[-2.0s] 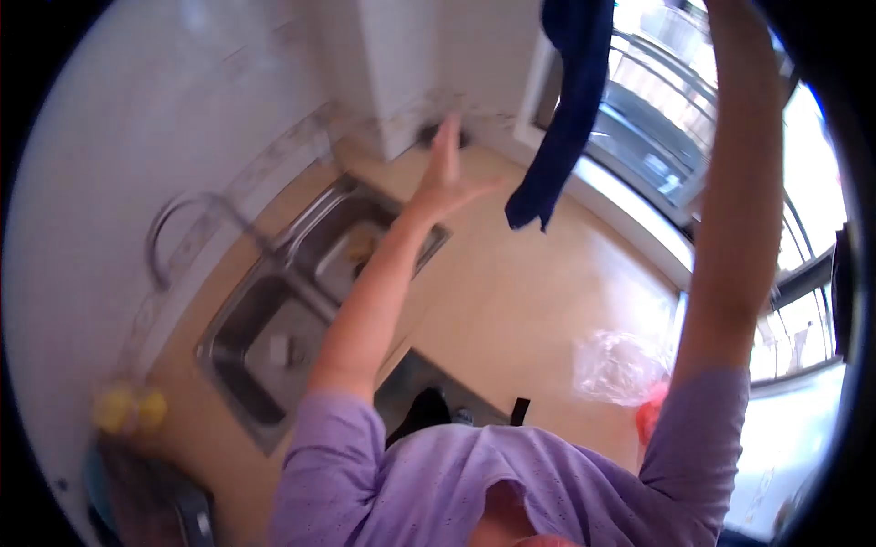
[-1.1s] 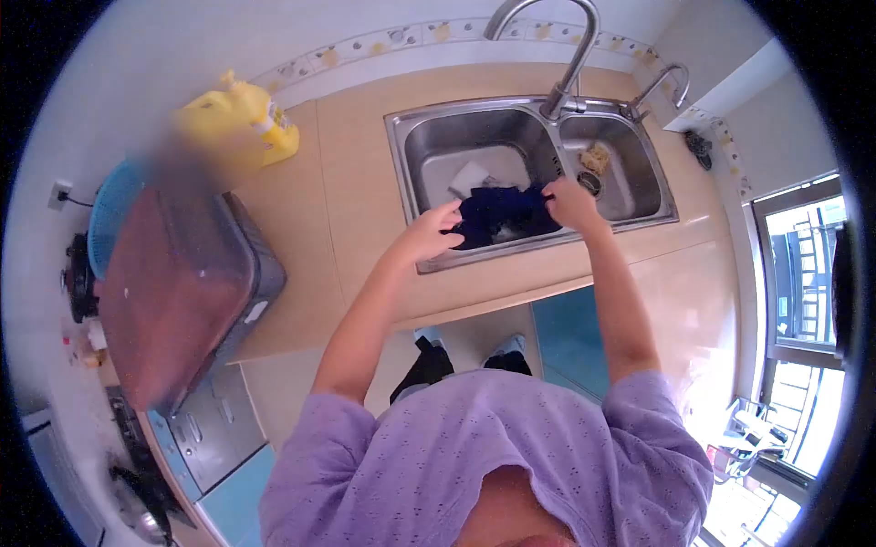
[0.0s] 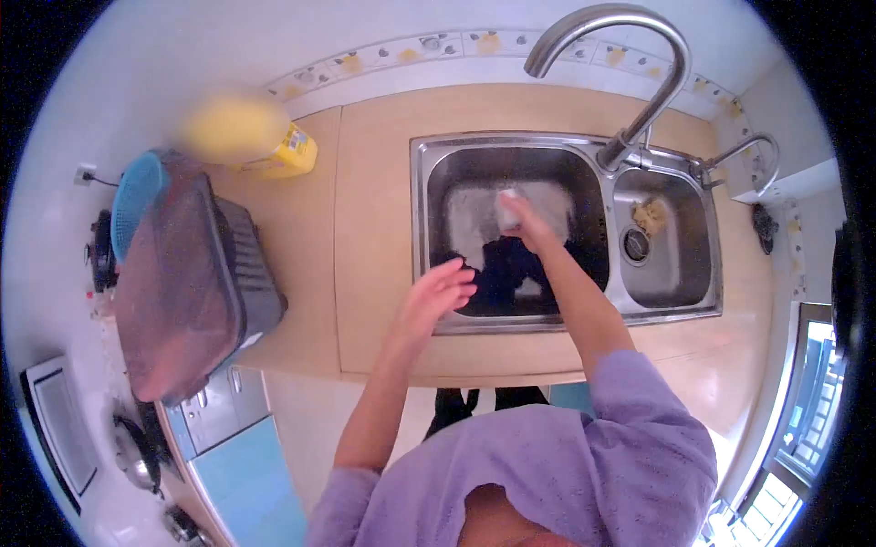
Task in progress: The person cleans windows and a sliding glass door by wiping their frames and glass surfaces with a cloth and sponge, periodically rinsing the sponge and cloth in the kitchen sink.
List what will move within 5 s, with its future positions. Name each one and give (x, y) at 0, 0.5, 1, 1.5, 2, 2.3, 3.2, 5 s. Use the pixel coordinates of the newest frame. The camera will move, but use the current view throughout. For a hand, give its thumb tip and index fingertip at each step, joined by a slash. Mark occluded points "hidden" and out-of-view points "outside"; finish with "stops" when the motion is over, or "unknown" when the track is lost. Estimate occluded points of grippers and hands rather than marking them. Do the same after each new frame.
white sponge: (508, 209) (554, 237) (492, 213) (516, 273) (518, 251) (519, 235) (545, 218) hidden
left hand: (456, 289)/(454, 262) (562, 274)/(548, 206) (497, 203)/(503, 225) (550, 267)/(549, 231) (517, 205)/(543, 199) (519, 180)/(529, 184) (523, 169)/(548, 189) (522, 205)/(512, 201)
right hand: (500, 198)/(495, 196) (583, 219)/(529, 223) (597, 245)/(573, 248) (538, 204)/(528, 212) (570, 176)/(562, 171) (589, 188)/(558, 191) (536, 249)/(529, 221) (591, 304)/(593, 292)

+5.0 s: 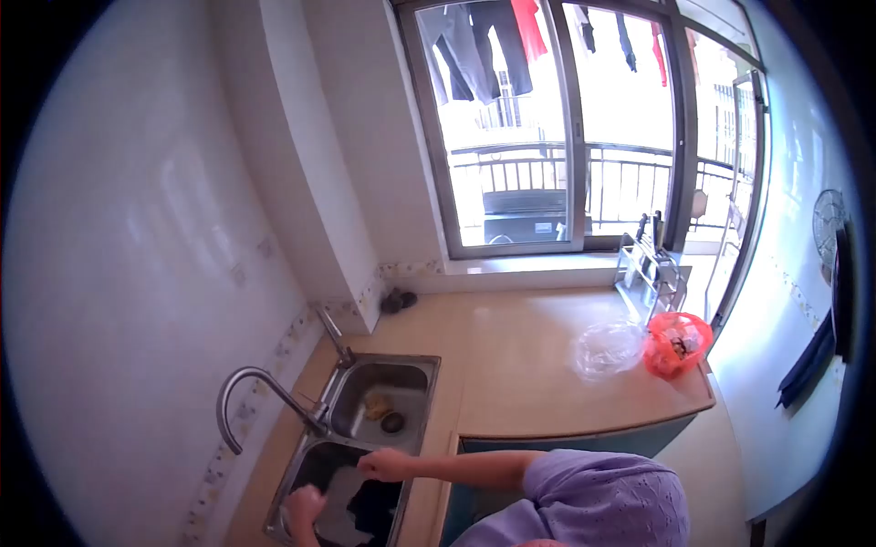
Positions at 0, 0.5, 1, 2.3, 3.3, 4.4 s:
white sponge: hidden (495, 509) (784, 421) (739, 262) (609, 243) (659, 263)
left hand: (312, 493)/(309, 497) (502, 489)/(506, 480) (769, 399)/(765, 400) (738, 255)/(732, 254) (687, 268)/(679, 269) (690, 276)/(684, 275)
right hand: (367, 474)/(364, 471) (525, 526)/(525, 484) (793, 416)/(780, 413) (744, 256)/(735, 262) (617, 250)/(609, 242) (667, 263)/(661, 260)

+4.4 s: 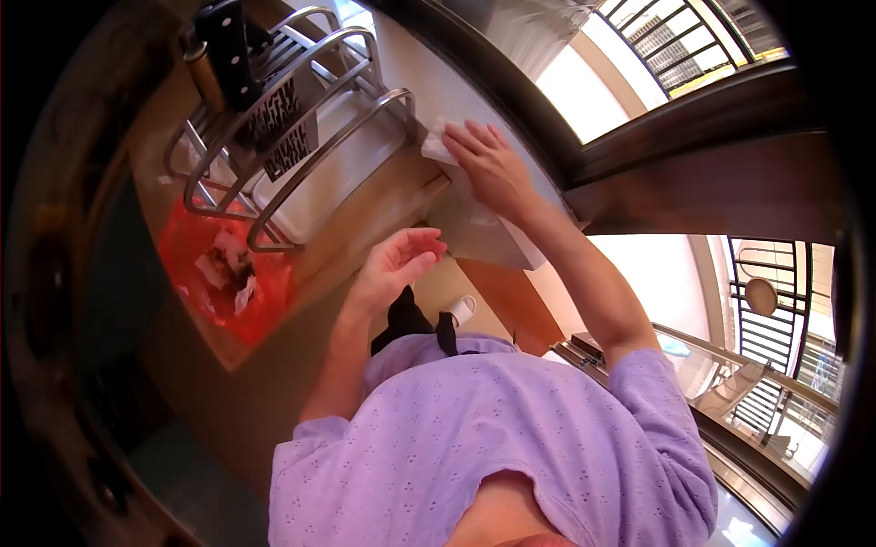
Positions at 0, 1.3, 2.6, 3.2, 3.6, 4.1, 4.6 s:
white sponge: (442, 142) (458, 112) hidden hidden hidden hidden hidden
right hand: (478, 171)/(456, 144) (468, 140)/(466, 113) unknown

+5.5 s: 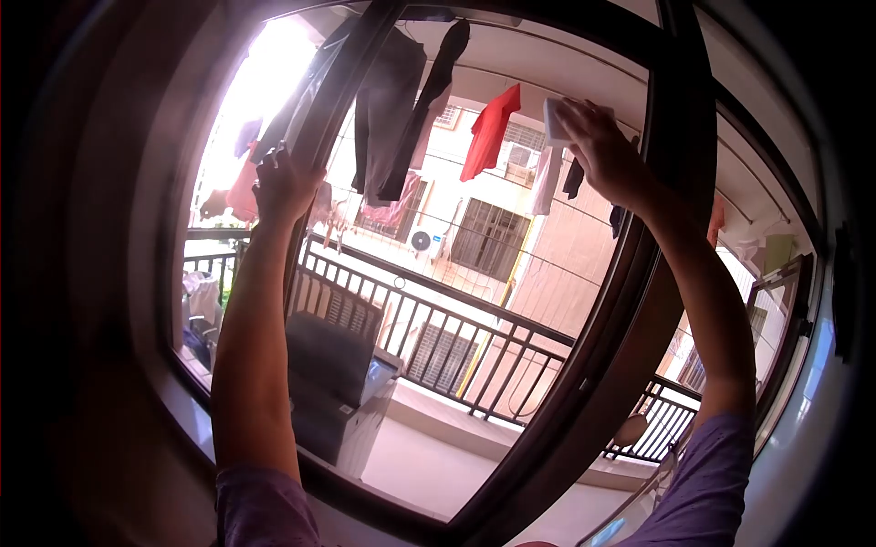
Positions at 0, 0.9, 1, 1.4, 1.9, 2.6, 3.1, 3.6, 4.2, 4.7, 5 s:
white sponge: (564, 120) hidden hidden hidden (373, 87) (559, 33) (576, 93) (519, 339) (609, 147) (637, 39) (596, 41)
right hand: (577, 133)/(564, 101) (449, 24)/outside (422, 29)/(421, 4) (421, 38)/(415, 22) (393, 92)/(381, 86) (554, 46)/(554, 42) (592, 122)/(589, 105) (549, 317)/(535, 287) (691, 40)/(712, 23) (647, 44)/(662, 25) (599, 38)/(612, 29)

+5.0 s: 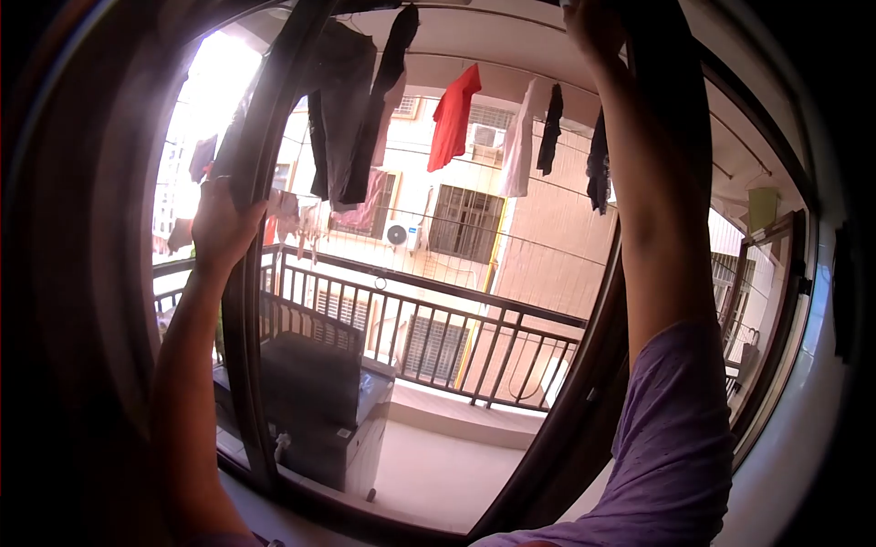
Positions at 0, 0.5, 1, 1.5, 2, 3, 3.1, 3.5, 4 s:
white sponge: (565, 5) hidden hidden hidden hidden (585, 9) (585, 8) (584, 4) outside
right hand: (569, 1)/outside outside (586, 13)/(581, 4) (584, 8)/(576, 1) (557, 2)/outside (590, 15)/(591, 3) (581, 12)/outside (564, 5)/outside (606, 5)/outside

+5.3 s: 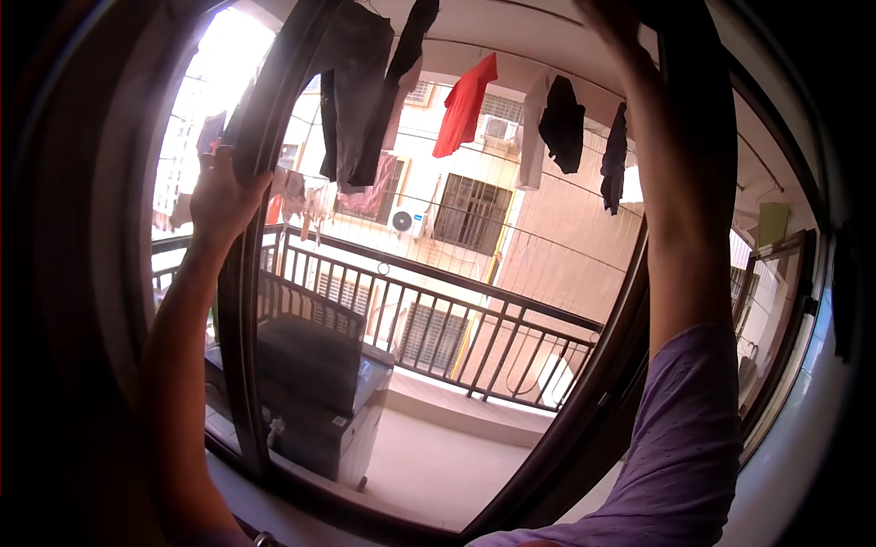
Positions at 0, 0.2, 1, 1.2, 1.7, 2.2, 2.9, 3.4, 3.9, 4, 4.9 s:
white sponge: hidden hidden hidden hidden outside (524, 11) (302, 127) (280, 241) (267, 313) (266, 324) (374, 232)
left hand: (266, 172)/(235, 152) (263, 174)/(233, 154) (268, 174)/(239, 155) (266, 173)/(236, 152) (266, 172)/(235, 150) (266, 170)/(235, 154) (275, 163)/(238, 143) (225, 151)/(220, 158) (127, 192)/(149, 199) (122, 233)/(141, 229) (183, 369)/(177, 295)
right hand: outside outside outside outside outside outside (315, 117)/(302, 111) (291, 284)/(289, 281) (275, 250)/(276, 233) (278, 360)/(278, 347) (368, 287)/(372, 257)

